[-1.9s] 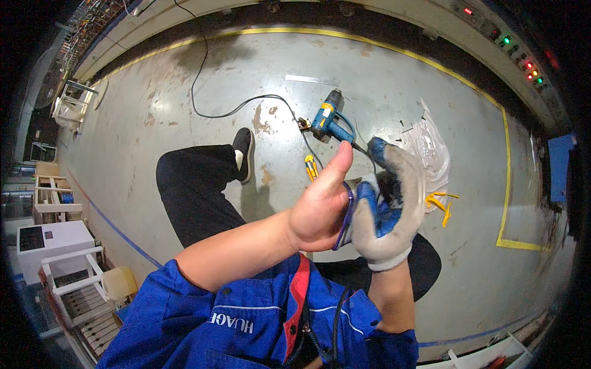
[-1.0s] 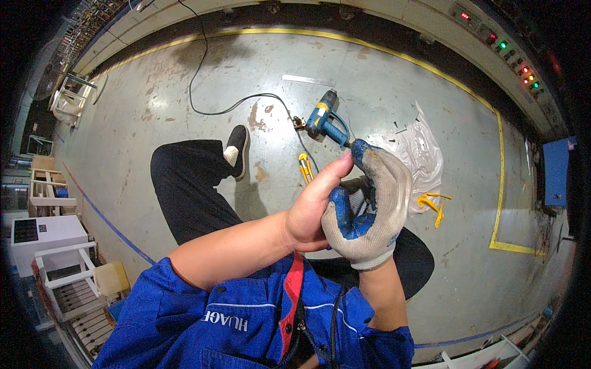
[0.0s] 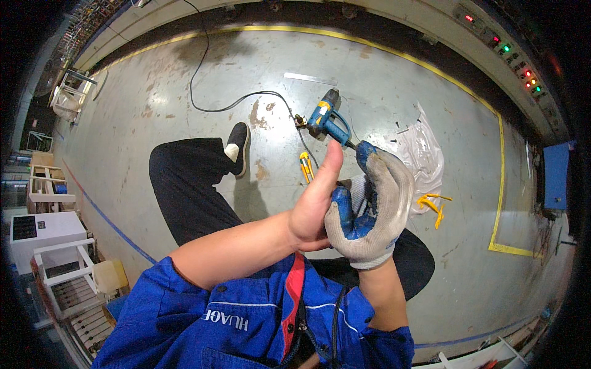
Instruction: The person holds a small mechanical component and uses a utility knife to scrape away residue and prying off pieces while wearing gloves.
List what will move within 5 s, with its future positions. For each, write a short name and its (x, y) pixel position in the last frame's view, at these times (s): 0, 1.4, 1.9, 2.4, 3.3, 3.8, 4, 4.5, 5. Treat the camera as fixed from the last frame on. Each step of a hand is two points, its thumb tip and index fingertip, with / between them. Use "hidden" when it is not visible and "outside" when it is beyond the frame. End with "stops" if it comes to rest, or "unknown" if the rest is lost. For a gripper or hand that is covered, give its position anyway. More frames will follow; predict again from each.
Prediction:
left hand: (324, 139)/(397, 177) (342, 172)/(381, 184) (299, 124)/(364, 141) (309, 130)/(366, 150) (313, 129)/(382, 153) (327, 144)/(380, 162) (331, 151)/(378, 165) (328, 145)/(377, 161) (333, 142)/(380, 163)
right hand: (346, 195)/(371, 156) (349, 196)/(366, 154) (318, 200)/(334, 183) (326, 191)/(339, 187) (339, 196)/(349, 190) (345, 196)/(353, 189) (345, 197)/(353, 188) (341, 193)/(352, 189) (338, 199)/(356, 175)

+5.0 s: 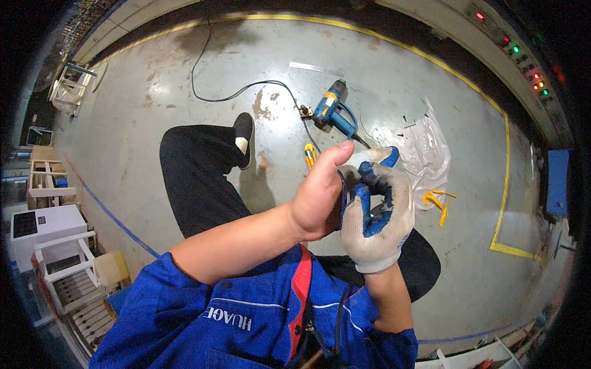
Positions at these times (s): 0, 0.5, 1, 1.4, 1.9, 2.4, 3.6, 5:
left hand: (346, 138)/(394, 161) (343, 145)/(393, 173) (335, 143)/(398, 181) (349, 149)/(399, 182) (345, 149)/(394, 175) unknown
right hand: (349, 198)/(369, 174) (354, 195)/(369, 172) (355, 195)/(369, 170) (358, 198)/(381, 174) (372, 184)/(388, 165) (395, 183)/(418, 163) (299, 218)/(299, 203) (305, 106)/(305, 106)

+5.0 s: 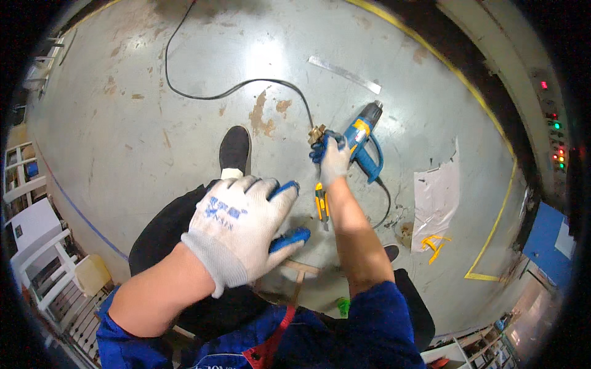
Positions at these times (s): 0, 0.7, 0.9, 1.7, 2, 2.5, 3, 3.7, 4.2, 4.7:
square brass mechanical component: (318, 136) (380, 231) (371, 205) (364, 211) (375, 222) (373, 237) (381, 247) (378, 252) (373, 257) (380, 261)
yellow utility knife: (321, 203) hidden hidden (336, 228) (447, 264) (422, 321) (417, 323) (412, 322) stops
left hand: (299, 239)/(299, 186) (382, 308)/(414, 230) (375, 270)/(363, 189) (378, 298)/(384, 193) (385, 324)/(412, 225) (392, 314)/(433, 222) (397, 333)/(437, 225) (389, 329)/(433, 232) (385, 317)/(429, 250) (397, 321)/(432, 257)
right hand: (334, 138)/(332, 136) (393, 243)/(380, 221) (315, 198)/(315, 186) (338, 212)/(352, 206) (416, 259)/(439, 229) (395, 316)/(435, 284) (387, 324)/(420, 297) (387, 322)/(416, 297) (388, 320)/(414, 295) (393, 319)/(421, 289)

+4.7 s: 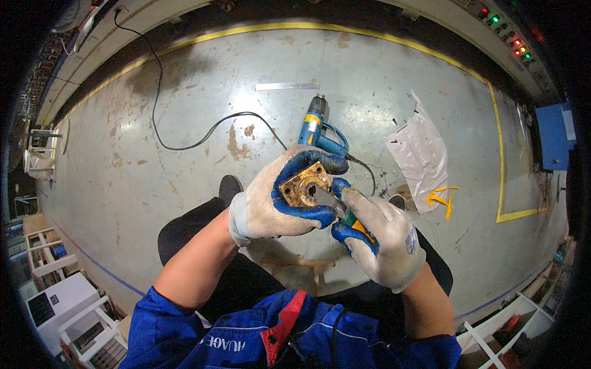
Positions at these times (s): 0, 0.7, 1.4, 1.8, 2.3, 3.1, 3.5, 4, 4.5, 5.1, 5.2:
square brass mechanical component: (307, 187) (312, 186) (312, 187) (311, 192) (310, 201) (306, 195) (312, 196) (316, 198) (316, 210) stops
yellow utility knife: (349, 218) (357, 218) (344, 214) (331, 212) (330, 218) (343, 225) (342, 225) (347, 227) (338, 229) stops
left hand: (327, 223)/(335, 158) (327, 217)/(322, 152) (327, 232)/(325, 156) (331, 232)/(330, 165) (333, 238)/(330, 173) (328, 239)/(320, 162) (328, 242)/(325, 169) (335, 246)/(328, 167) (332, 254)/(334, 185) (333, 254)/(338, 192) (334, 254)/(338, 190)
right hand: (349, 239)/(348, 192) (360, 238)/(354, 194) (352, 239)/(345, 199) (350, 245)/(343, 205) (342, 251)/(341, 211) (338, 245)/(341, 203) (337, 245)/(340, 205) (342, 246)/(345, 209) (342, 255)/(342, 218) stops

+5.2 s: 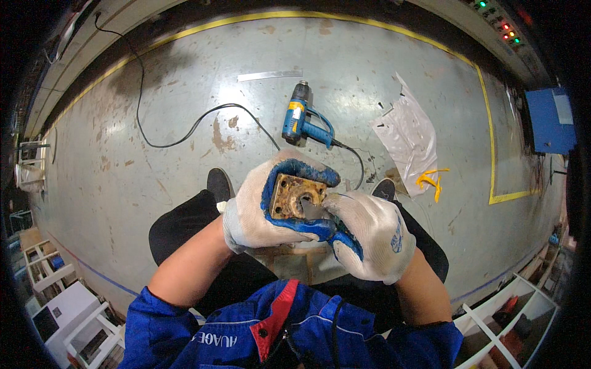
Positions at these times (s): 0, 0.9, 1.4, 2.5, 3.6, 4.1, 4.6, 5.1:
square brass mechanical component: (298, 197) (296, 201) (296, 185) (303, 161) (301, 185) (303, 194) stops
yellow utility knife: (321, 213) (317, 216) (366, 203) (362, 200) (334, 212) (330, 215) stops
left hand: (320, 240)/(321, 175) (316, 243)/(319, 188) (314, 232)/(321, 167) (316, 198)/(307, 131) (323, 233)/(318, 161) (324, 239)/(319, 176) (324, 236)/(317, 175) (320, 235)/(318, 178)
right hand: (330, 242)/(327, 202) (329, 242)/(325, 205) (341, 220)/(354, 177) (339, 211)/(348, 178) (330, 234)/(341, 206) stops

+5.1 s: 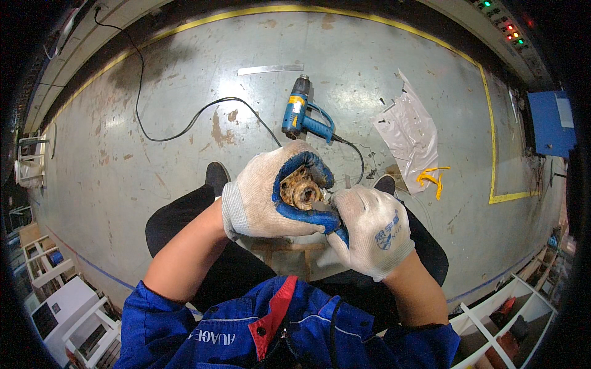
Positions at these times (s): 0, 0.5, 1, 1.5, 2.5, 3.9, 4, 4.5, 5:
square brass mechanical component: (301, 189) (304, 184) (304, 148) (315, 150) (300, 157) (298, 163) (298, 165) (300, 174) (303, 177)
yellow utility knife: (329, 210) (328, 205) (351, 186) (339, 169) (349, 187) (321, 181) (320, 185) (321, 187) (326, 189)
left hand: (318, 232)/(317, 173) (321, 234)/(329, 165) (285, 117)/(313, 133) (296, 127)/(312, 130) (311, 185)/(302, 131) (315, 201)/(296, 128) (314, 205)/(294, 127) (319, 208)/(295, 132) (328, 207)/(298, 136)
right hand: (329, 234)/(341, 207) (325, 227)/(337, 200) (333, 194)/(339, 169) (307, 179)/(326, 147) (333, 195)/(343, 161) (336, 200)/(332, 172) (335, 203)/(331, 174) (336, 211)/(331, 177) (340, 206)/(332, 177)

